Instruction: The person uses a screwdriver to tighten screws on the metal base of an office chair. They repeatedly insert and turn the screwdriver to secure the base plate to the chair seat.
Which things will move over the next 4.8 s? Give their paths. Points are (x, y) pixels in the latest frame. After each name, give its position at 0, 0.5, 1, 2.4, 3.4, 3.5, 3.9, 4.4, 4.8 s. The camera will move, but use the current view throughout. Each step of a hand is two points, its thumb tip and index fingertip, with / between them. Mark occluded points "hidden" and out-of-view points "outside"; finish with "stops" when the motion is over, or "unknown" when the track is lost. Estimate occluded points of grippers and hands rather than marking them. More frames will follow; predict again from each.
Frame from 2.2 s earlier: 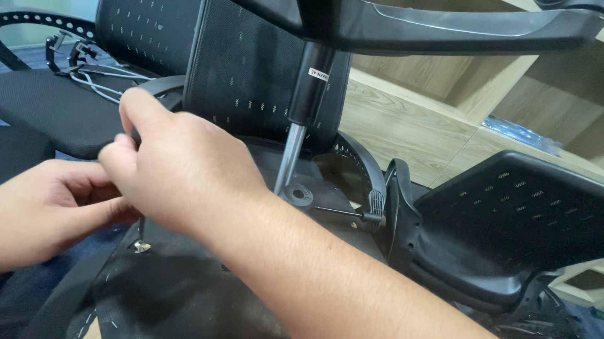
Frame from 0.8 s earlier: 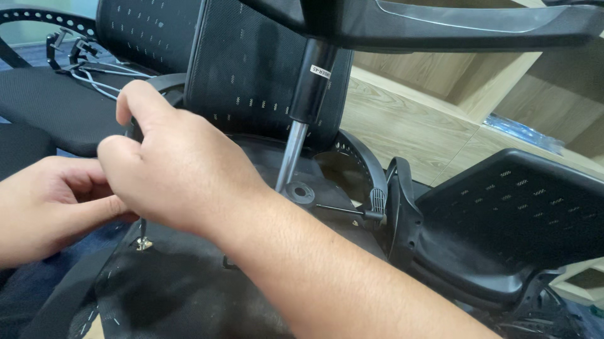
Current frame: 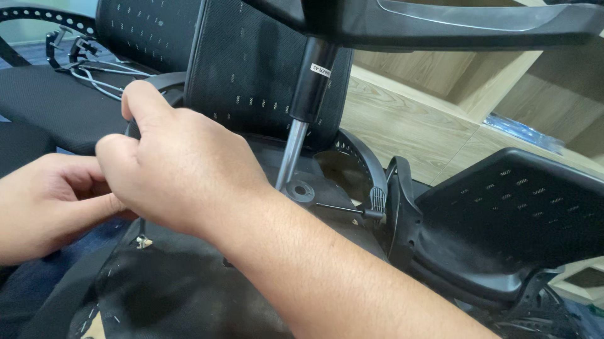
black-handled flathead screwdriver: (141, 181) (141, 182) (141, 182) (145, 180) (145, 181) (146, 182) (147, 177) (150, 197) (188, 186)
small metal bolt: (142, 242) (140, 244) (142, 245) (142, 243) (141, 244) (143, 245) (139, 243) (159, 236) (174, 231)
left hand: (133, 195)/(142, 196) (135, 201)/(150, 192) (134, 199)/(145, 196) (135, 199)/(150, 192) (133, 200)/(148, 192) (134, 200)/(149, 192) (135, 197)/(149, 188) (143, 205)/(156, 205) (144, 261)/(160, 245)
right hand: (118, 137)/(131, 111) (102, 139)/(143, 137) (112, 149)/(137, 134) (119, 135)/(129, 110) (118, 137)/(135, 122) (122, 143)/(149, 135) (127, 135)/(148, 119) (139, 154)/(150, 137) (189, 134)/(202, 117)

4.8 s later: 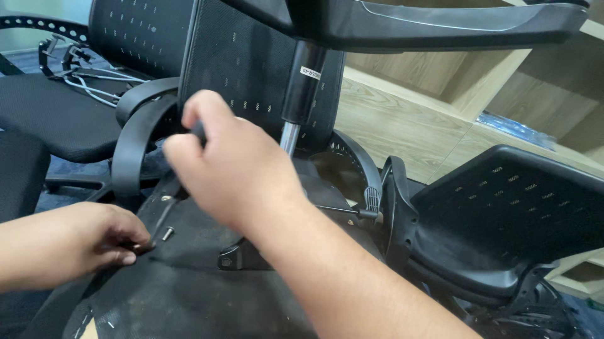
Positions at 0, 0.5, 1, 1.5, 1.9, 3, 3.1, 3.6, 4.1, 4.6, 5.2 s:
black-handled flathead screwdriver: (179, 188) (221, 198) (227, 213) (251, 201) (263, 199) (249, 244) (248, 245) (250, 248) (266, 249) (287, 198) (262, 209)
small metal bolt: (168, 234) (172, 232) (182, 230) (191, 228) (200, 227) (239, 202) (242, 201) hidden hidden hidden hidden
black metal chair base plate with lever: (274, 224) (274, 224) (274, 224) (274, 224) (274, 224) (274, 224) (274, 224) (298, 217) (305, 220) (300, 230) (287, 229)
left hand: (138, 265)/(155, 248) (153, 246)/(162, 241) (167, 241)/(175, 229) (174, 241)/(175, 230) (204, 228)/(207, 218) (231, 218)/(234, 203) (235, 217)/(239, 201) (254, 210)/(265, 177) (293, 213)/(280, 193) (304, 235)/(287, 190) (304, 242)/(291, 188)
right hand: (178, 136)/(192, 118) (257, 185)/(267, 168) (268, 219)/(275, 200) (291, 213)/(299, 196) (309, 210)/(315, 198) (296, 210)/(289, 213) (297, 210)/(290, 214) (297, 212)/(290, 215) (321, 213)/(312, 213) (348, 147)/(343, 155) (299, 157)/(305, 162)

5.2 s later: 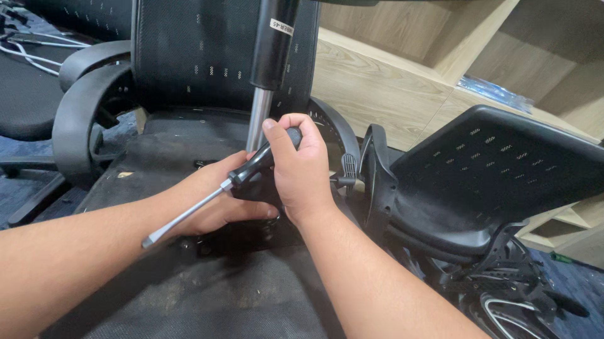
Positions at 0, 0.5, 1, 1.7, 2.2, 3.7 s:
black-handled flathead screwdriver: (229, 183) (223, 180) (215, 182) (216, 181) (216, 188) (217, 179)
black metal chair base plate with lever: (251, 202) (244, 200) (243, 203) (239, 202) (247, 209) (247, 209)
left hand: (277, 216)/(264, 161) (270, 214)/(265, 161) (261, 215)/(263, 171) (256, 212)/(261, 172) (232, 207)/(245, 181) (52, 305)/(101, 256)
right hand: (268, 124)/(276, 130) (265, 120)/(272, 129) (262, 127)/(269, 133) (261, 125)/(268, 132) (261, 131)/(269, 137) (264, 143)/(279, 141)

